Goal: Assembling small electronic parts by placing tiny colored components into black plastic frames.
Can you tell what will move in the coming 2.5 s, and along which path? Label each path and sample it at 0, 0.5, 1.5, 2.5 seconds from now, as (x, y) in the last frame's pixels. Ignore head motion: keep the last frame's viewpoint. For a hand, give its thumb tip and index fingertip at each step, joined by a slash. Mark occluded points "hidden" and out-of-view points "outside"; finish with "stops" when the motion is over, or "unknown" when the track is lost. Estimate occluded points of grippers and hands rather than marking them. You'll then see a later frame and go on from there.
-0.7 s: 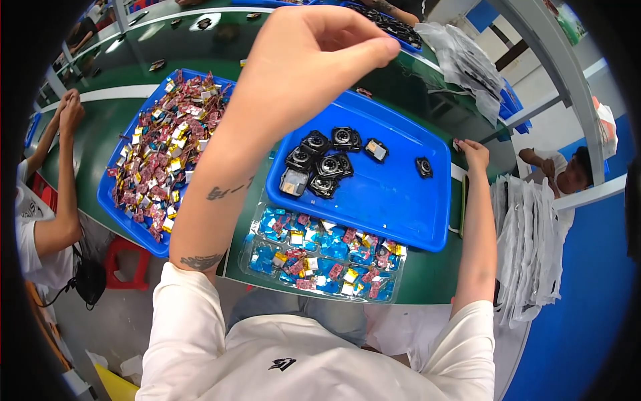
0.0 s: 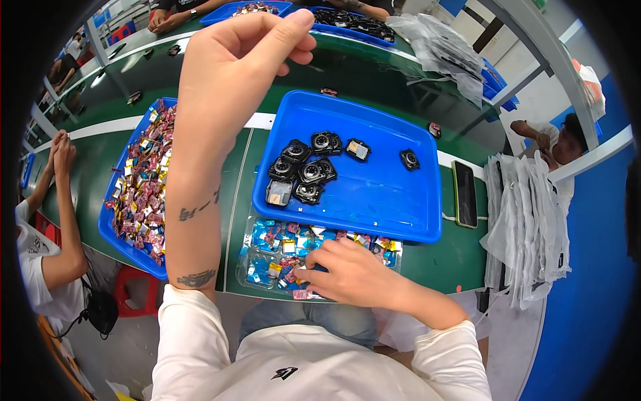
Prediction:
pink circuit board with wired battery: hidden (310, 280) (413, 115) (415, 164)
left hand: (302, 18)/(300, 39) (282, 12)/(286, 33) (384, 143)/(392, 116) (403, 174)/(401, 165)
right hand: (314, 291)/(307, 277) (312, 294)/(315, 284) (433, 117)/(398, 94) (424, 162)/(412, 145)

